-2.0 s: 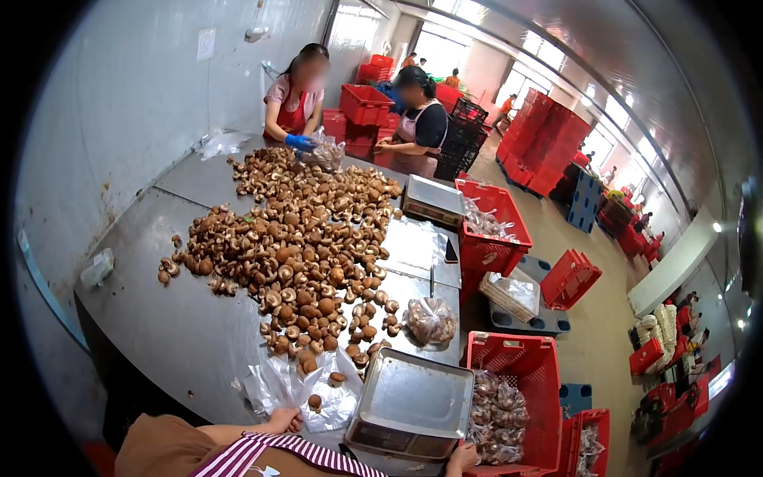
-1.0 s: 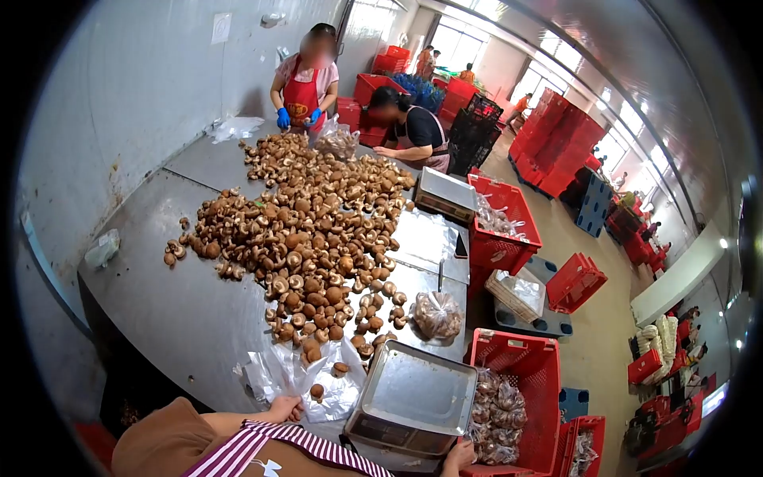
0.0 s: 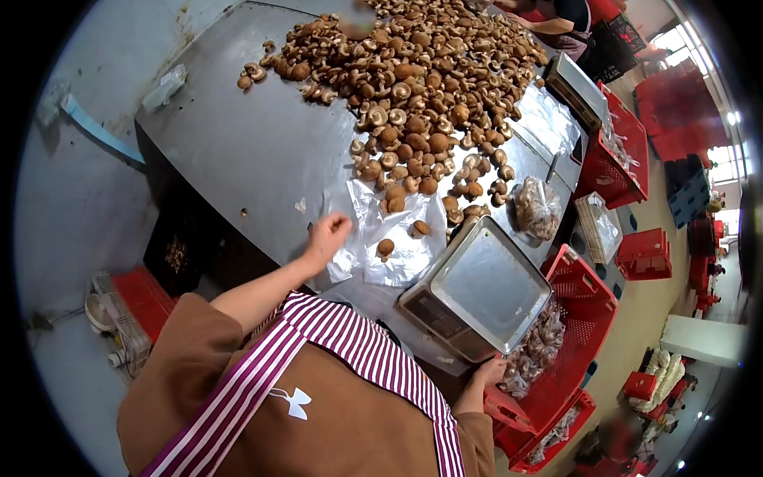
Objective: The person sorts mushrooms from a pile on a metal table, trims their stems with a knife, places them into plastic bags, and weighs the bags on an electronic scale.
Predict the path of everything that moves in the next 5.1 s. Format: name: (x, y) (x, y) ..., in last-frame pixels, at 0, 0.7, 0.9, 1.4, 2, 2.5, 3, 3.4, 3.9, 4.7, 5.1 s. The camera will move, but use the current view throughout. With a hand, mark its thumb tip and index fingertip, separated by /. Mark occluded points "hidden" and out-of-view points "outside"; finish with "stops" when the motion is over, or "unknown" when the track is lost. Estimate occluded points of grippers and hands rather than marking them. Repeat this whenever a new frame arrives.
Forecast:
clear plastic bag: (376, 236) (385, 250) (383, 252) (352, 243) (353, 240) (375, 245) (375, 244) (373, 245) (387, 242) (392, 245) (396, 244)
round brown mushroom: hidden hidden hidden hidden hidden hidden (394, 199) (394, 199) (395, 198) (383, 206) (360, 244)
left hand: (350, 225)/(348, 223) (365, 253)/(359, 251) (359, 257)/(354, 260) (332, 248)/(325, 248) (333, 230)/(334, 217) (352, 254)/(362, 230) (345, 251)/(352, 235) (339, 252)/(342, 240) (382, 207)/(389, 191) (388, 195)/(391, 182) (367, 237)/(375, 232)
right hand: (506, 359)/(499, 362) (510, 361)/(507, 359) (534, 349)/(535, 341) (368, 214)/(369, 215) (368, 240)/(370, 247) (382, 249)/(382, 253) (353, 242)/(359, 242) (341, 248)/(345, 245) stops

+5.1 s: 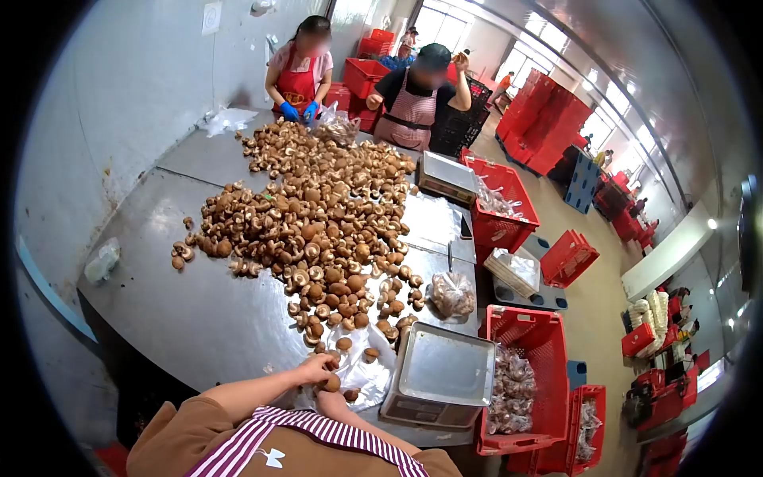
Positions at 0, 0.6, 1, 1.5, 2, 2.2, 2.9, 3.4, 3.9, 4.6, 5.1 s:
clear plastic bag: (358, 372) (358, 373) (374, 375) (362, 373) (344, 380) (339, 379) (332, 390) (336, 377) (333, 377) (317, 392) (319, 390)
left hand: (334, 376)/(337, 370) (333, 393)/(336, 384) (331, 400)/(337, 394) (325, 356)/(324, 350) (349, 386)/(345, 382) (332, 377)/(328, 375) (281, 329)/(278, 322) (277, 280)/(279, 277) (236, 312)/(234, 310) (298, 383)/(297, 359) (301, 377)/(306, 374)
right hand: (315, 396)/(316, 389) (335, 403)/(337, 400) (414, 369)/(411, 373) (380, 375)/(381, 378) (354, 380)/(353, 379) (355, 376)/(357, 378) (355, 371)/(364, 379) (356, 368)/(362, 376) (352, 364)/(359, 372) (335, 372)/(343, 380) (336, 401)/(341, 393)

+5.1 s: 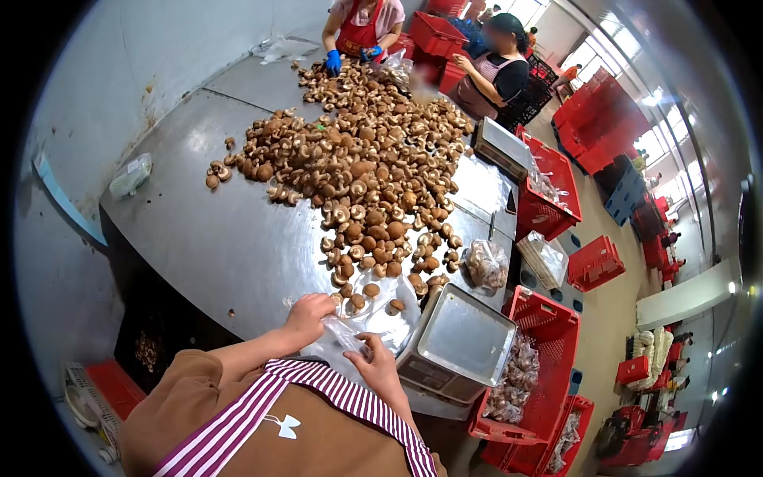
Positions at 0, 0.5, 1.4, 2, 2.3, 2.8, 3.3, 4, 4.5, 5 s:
left hand: (325, 318)/(331, 316) (288, 314)/(293, 309) (322, 341)/(323, 340) stops
right hand: (356, 350)/(363, 342) (395, 335)/(392, 335) (351, 353)/(354, 351) (351, 353)/(354, 349) (352, 353)/(354, 349) (351, 353)/(353, 349) (352, 352)/(354, 349) (353, 351)/(354, 349) (352, 352)/(352, 350) (353, 346)/(355, 344)

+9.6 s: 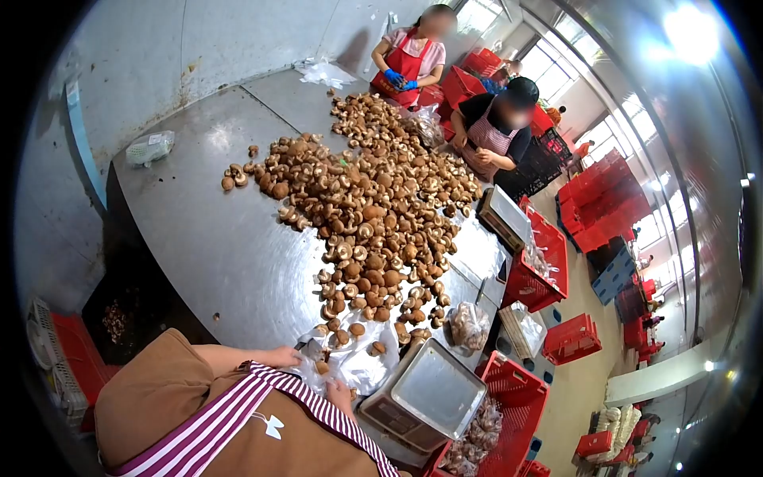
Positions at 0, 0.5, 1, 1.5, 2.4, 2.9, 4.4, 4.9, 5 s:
clear plastic bag: (317, 371) (316, 371) (311, 375) (316, 356) (311, 301) (340, 302) (357, 289) (352, 277) (355, 277)
batch of brown mushrooms: hidden hidden hidden hidden (370, 271) (370, 271) (370, 271) (367, 249) (364, 250)
left hand: (299, 365)/(303, 361) (299, 364)/(303, 361) (299, 362)/(303, 360) (282, 320)/(289, 325) (283, 265)/(293, 271) (319, 276)/(316, 277) (339, 235)/(345, 251) (340, 226)/(343, 235) (344, 227)/(347, 236)
right hand: (328, 380)/(328, 381) (328, 380)/(326, 381) (329, 380)/(327, 379) (360, 370)/(356, 372) (354, 312)/(351, 306) (381, 305)/(382, 305) (407, 290)/(398, 284) (389, 247)/(391, 253) (389, 246)/(388, 253)

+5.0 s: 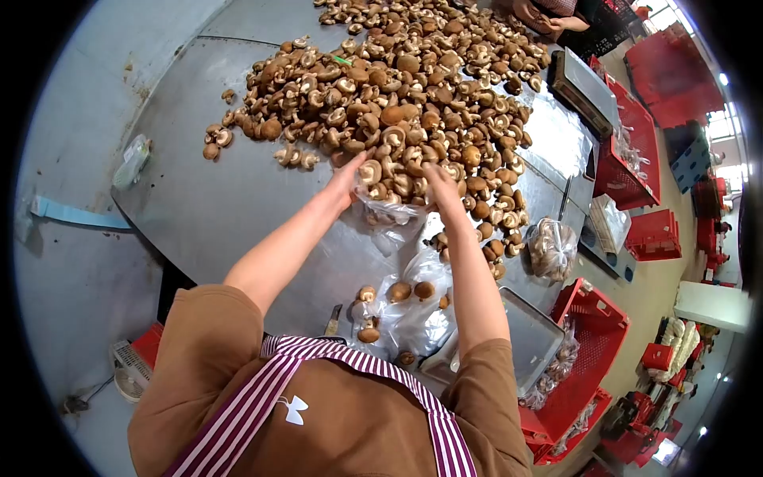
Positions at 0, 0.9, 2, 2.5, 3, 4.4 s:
clear plastic bag: (393, 215) (386, 231) (369, 268) (416, 326) (537, 388) (537, 377)
batch of brown mushrooms: (395, 180) (391, 223) (366, 265) (417, 341) (546, 406) (542, 379)
left hand: (360, 152)/(370, 159) (383, 209)/(386, 195) (310, 258)/(327, 239) (341, 294)/(369, 282) (521, 366)/(545, 369) (520, 372)/(525, 361)
right hand: (431, 164)/(435, 167) (418, 221)/(417, 211) (435, 262)/(432, 257) (500, 315)/(501, 307) (586, 391)/(588, 387) (571, 383)/(568, 382)

